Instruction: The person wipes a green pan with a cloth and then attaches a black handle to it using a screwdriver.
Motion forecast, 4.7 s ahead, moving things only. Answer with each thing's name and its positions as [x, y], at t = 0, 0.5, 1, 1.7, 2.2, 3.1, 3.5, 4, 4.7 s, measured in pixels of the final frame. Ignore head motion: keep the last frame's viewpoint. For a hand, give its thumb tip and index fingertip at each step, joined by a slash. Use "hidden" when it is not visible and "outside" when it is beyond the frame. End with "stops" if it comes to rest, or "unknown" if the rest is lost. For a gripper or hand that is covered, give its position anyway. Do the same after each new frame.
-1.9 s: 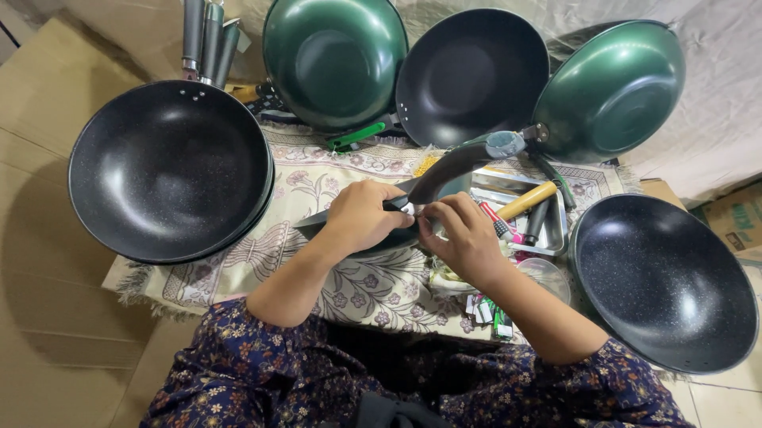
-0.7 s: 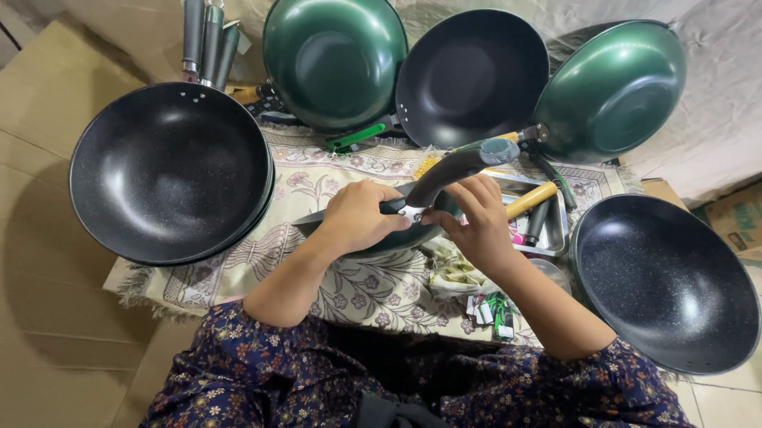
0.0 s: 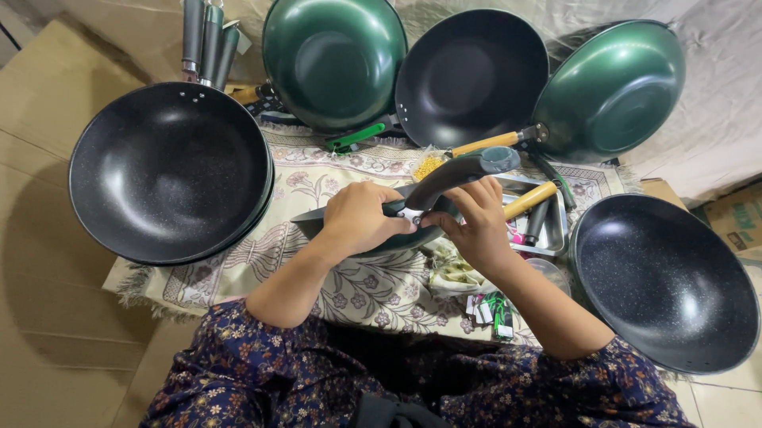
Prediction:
right hand: [424, 217]/[432, 186] [423, 218]/[433, 189] [428, 220]/[437, 190] [518, 238]/[517, 227] [529, 290]/[522, 283] [518, 290]/[522, 288] stops

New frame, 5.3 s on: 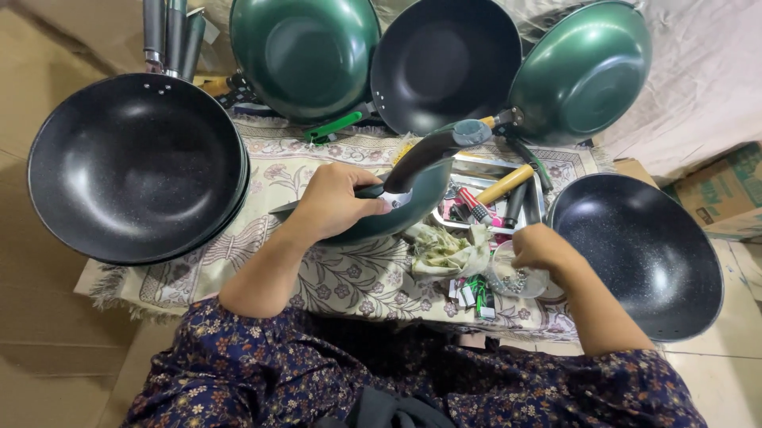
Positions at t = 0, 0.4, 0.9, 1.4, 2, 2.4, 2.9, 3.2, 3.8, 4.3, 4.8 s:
green pan: [379, 212] [377, 212] [372, 214] [370, 216] [369, 217] [368, 218] [366, 220] [366, 222] [366, 220] stops
black pan handle: [431, 149] [428, 152] [418, 163] [415, 167] [418, 176] [433, 192] [460, 216] [460, 215] [461, 213] [452, 199] [434, 174]
left hand: [388, 207]/[388, 191] [384, 206]/[385, 193] [381, 209]/[382, 198] [381, 210]/[380, 197] [380, 213]/[382, 204] [385, 220]/[385, 212] [398, 230]/[396, 226] [395, 228]/[395, 224] [397, 228]/[396, 224] [395, 223]/[395, 219] [391, 211]/[391, 205]
right hand: [515, 266]/[516, 260] [491, 194]/[488, 193] [471, 146]/[463, 146] [435, 148]/[429, 136] [402, 168]/[399, 157] [401, 191]/[402, 193] [411, 218]/[408, 218] [412, 215]/[410, 217] [413, 214]/[412, 218] [425, 205]/[420, 218] [418, 186]/[426, 190]

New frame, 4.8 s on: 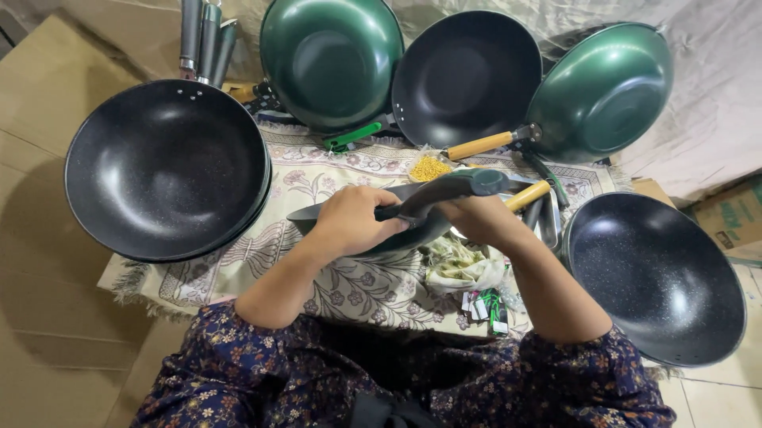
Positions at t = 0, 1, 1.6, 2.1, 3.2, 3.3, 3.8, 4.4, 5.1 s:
black pan handle: [448, 188] [440, 189] [434, 172] [436, 175] [438, 176] [438, 175] [438, 175] [442, 178] [444, 185]
right hand: [431, 198]/[439, 203] [427, 201]/[441, 173] [510, 237]/[513, 234] [529, 282]/[525, 282] [527, 274]/[526, 275] [527, 274]/[526, 277] [520, 273]/[521, 276] [492, 253]/[496, 246] [425, 219]/[427, 208]

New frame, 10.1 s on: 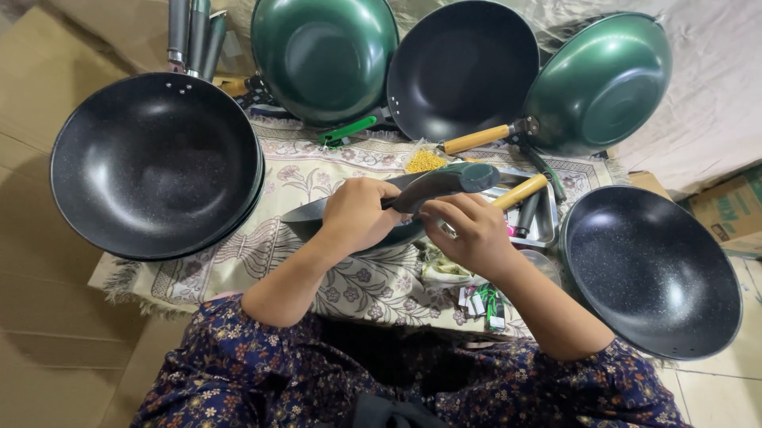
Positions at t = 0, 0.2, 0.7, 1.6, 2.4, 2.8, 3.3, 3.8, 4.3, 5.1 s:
left hand: [397, 207]/[405, 211] [397, 206]/[405, 210] [400, 206]/[404, 209] [402, 207]/[405, 209] [401, 207]/[406, 210] [399, 208]/[408, 211] [405, 210]/[409, 209] [405, 208]/[410, 200] stops

